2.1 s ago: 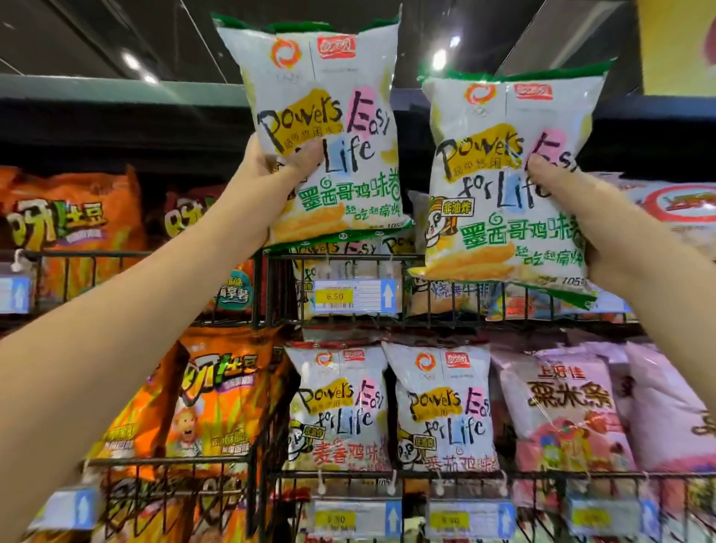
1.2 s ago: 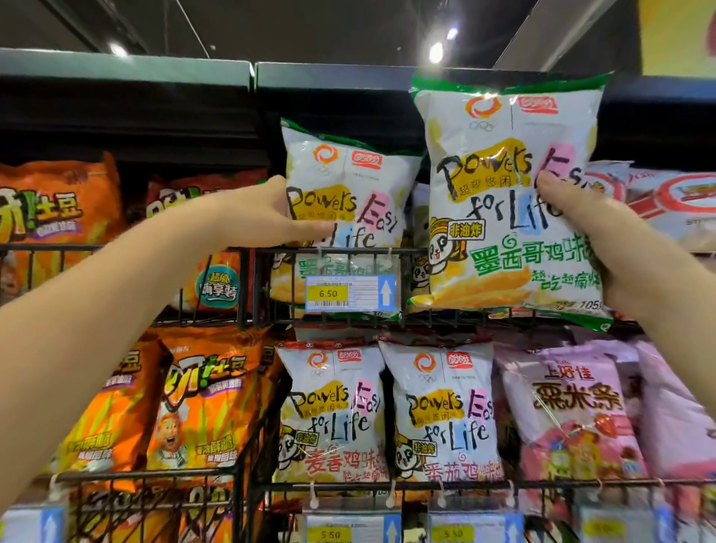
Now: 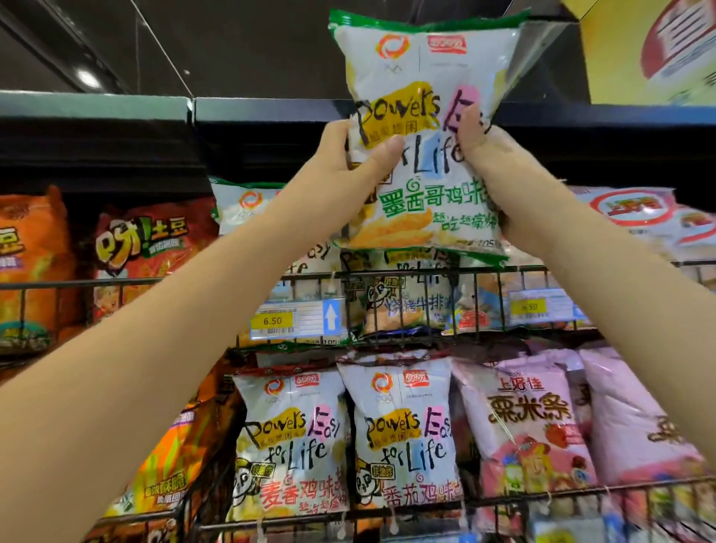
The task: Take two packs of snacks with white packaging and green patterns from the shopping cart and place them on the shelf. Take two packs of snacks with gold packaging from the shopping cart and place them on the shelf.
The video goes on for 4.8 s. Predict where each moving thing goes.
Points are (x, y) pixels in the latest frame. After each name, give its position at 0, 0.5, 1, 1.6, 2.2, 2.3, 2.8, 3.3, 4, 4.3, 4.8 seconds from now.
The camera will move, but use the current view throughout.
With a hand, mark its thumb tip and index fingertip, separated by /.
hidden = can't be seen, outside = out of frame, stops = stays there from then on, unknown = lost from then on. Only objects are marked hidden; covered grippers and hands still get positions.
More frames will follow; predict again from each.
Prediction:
white snack bag with green trim: (427, 137) (418, 205) (413, 255) (418, 260) (427, 256) (427, 256) hidden hidden hidden hidden hidden
left hand: (399, 134)/(376, 129) (399, 214)/(359, 168) (401, 243)/(347, 219) (399, 248)/(356, 237) (648, 536)/(588, 422) outside/(672, 525) unknown
right hand: (452, 103)/(437, 126) (438, 212)/(453, 201) (432, 245)/(448, 252) (436, 251)/(456, 250) outside/(670, 440) outside unknown

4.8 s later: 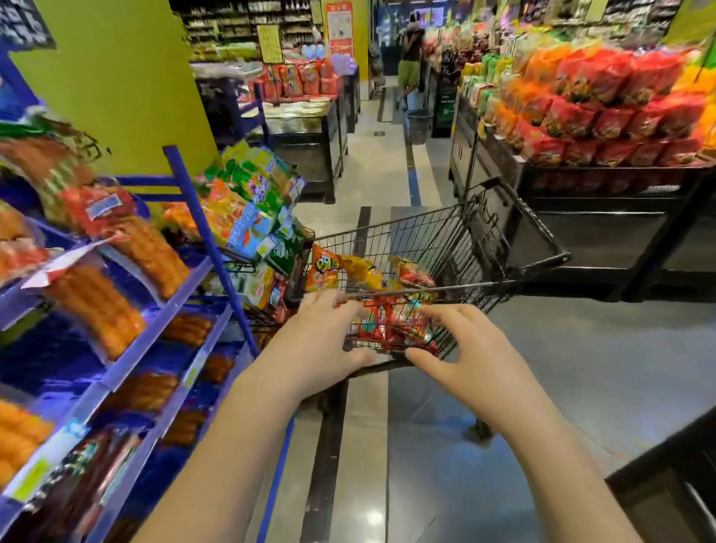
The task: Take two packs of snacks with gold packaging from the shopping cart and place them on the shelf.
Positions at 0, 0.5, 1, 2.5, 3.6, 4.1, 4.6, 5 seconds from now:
gold potato snack bag: (412, 319) (412, 319) (412, 319) (412, 319) (374, 300) (371, 297) (379, 277) (372, 244)
gold potato snack bag: (413, 277) (413, 277) (413, 277) (413, 277) (412, 277) (405, 282) (422, 267) (424, 244)
left hand: (377, 348)/(368, 306) (393, 273)/(388, 253) (381, 247)/(381, 235) (414, 304)/(398, 306) (381, 276)/(359, 286) (378, 269)/(357, 285) (386, 242)/(365, 269) (377, 210)/(362, 233)
right hand: (406, 346)/(418, 300) (414, 269)/(421, 247) (406, 245)/(413, 235) (425, 274)/(428, 270) (417, 259)/(427, 267) (402, 271)/(409, 277) (414, 252)/(422, 262) (420, 233)/(425, 235)

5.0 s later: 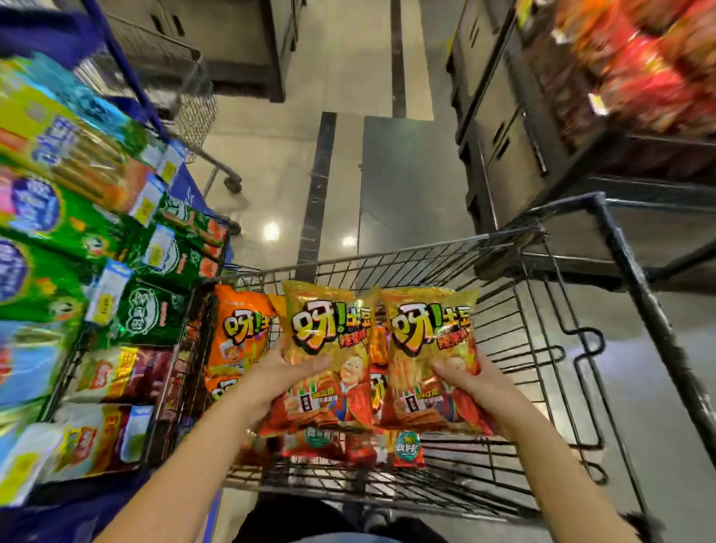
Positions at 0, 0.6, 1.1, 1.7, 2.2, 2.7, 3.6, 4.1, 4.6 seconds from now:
gold potato snack bag: (324, 360) (274, 385) outside hidden hidden hidden hidden hidden hidden
gold potato snack bag: (432, 358) (400, 342) (321, 443) outside hidden hidden hidden hidden hidden
left hand: (334, 356)/(304, 321) (277, 384)/(246, 345) outside unknown
right hand: (432, 369)/(438, 351) (402, 358)/(401, 333) (333, 464)/(322, 421) outside unknown

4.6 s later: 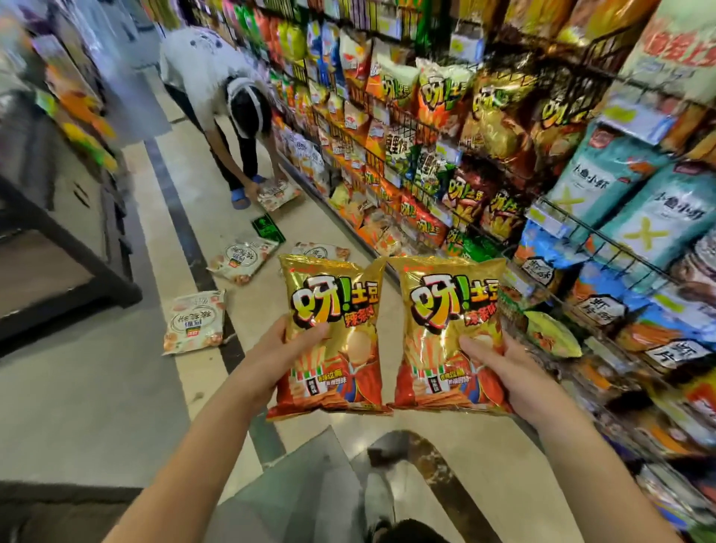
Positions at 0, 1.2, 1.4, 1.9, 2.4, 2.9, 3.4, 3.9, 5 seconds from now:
gold potato snack bag: (331, 336) (388, 134) (393, 131) (402, 123) (430, 121) (436, 116) (437, 121) (441, 125) (435, 120)
gold potato snack bag: (451, 334) (448, 168) (445, 160) (460, 143) (509, 131) (514, 118) (531, 116) (529, 120) (535, 146)
left hand: (330, 324)/(319, 313) (385, 120)/(395, 131) (394, 124)/(393, 121) (401, 103)/(404, 115) (428, 105)/(433, 113) (431, 98)/(437, 107) (434, 114)/(441, 107) (436, 126)/(434, 114) (430, 115)/(439, 116)
right hand: (461, 343)/(459, 319) (437, 167)/(468, 181) (435, 160)/(463, 174) (446, 148)/(469, 157) (493, 144)/(515, 139) (506, 118)/(520, 129) (519, 114)/(539, 122) (511, 118)/(542, 125) (519, 156)/(554, 163)

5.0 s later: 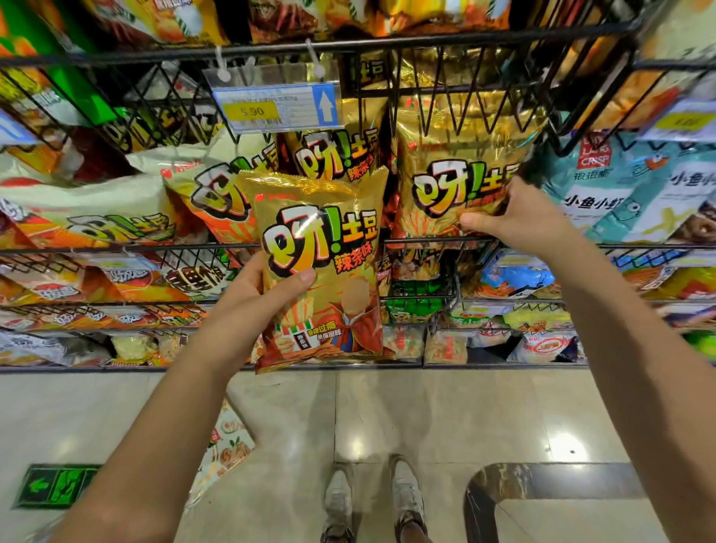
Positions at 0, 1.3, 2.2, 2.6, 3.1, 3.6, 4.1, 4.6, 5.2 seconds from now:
gold potato snack bag: (319, 266) (343, 243) (358, 190) (345, 191) (350, 187) (347, 191) (339, 190) stops
left hand: (312, 274)/(306, 246) (330, 254)/(300, 212) (328, 232)/(300, 185) (323, 226)/(299, 191) (330, 213)/(320, 206) (332, 213)/(302, 213) (320, 262)/(290, 225) (433, 319)/(435, 234) outside
right hand: (461, 216)/(491, 189) (359, 275)/(390, 216) (354, 222)/(390, 186) (344, 212)/(373, 174) (350, 202)/(384, 197) (351, 203)/(393, 192) (370, 267)/(396, 218) (487, 340)/(510, 261) outside

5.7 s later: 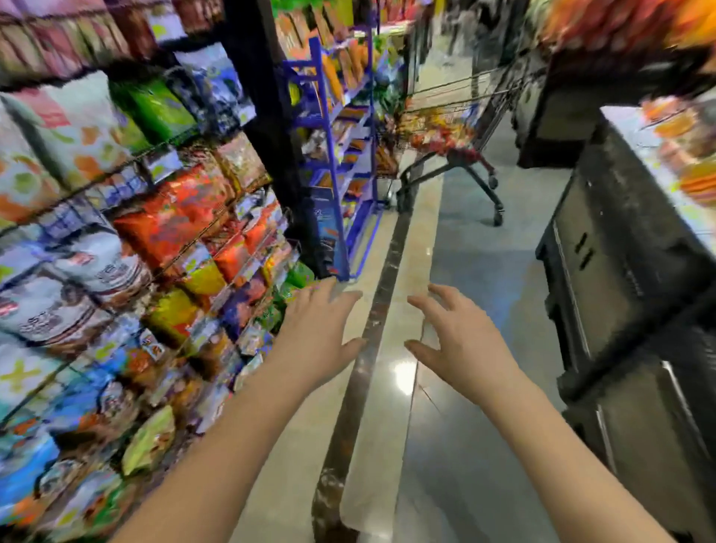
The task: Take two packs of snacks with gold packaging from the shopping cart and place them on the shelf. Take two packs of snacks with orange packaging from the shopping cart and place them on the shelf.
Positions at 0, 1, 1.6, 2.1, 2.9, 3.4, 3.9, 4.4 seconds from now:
left hand: (367, 336)/(359, 286) (402, 157)/(402, 134) (434, 114)/(432, 99) (444, 95)/(442, 83) (434, 78)/(432, 72) (431, 85)/(427, 83) (421, 99)/(413, 101) (414, 119)/(402, 123)
right hand: (410, 353)/(411, 307) (423, 163)/(434, 143) (448, 112)/(456, 101) (455, 90)/(460, 81) (444, 76)/(449, 71) (442, 78)/(443, 76) (433, 90)/(433, 90) (426, 104)/(427, 106)

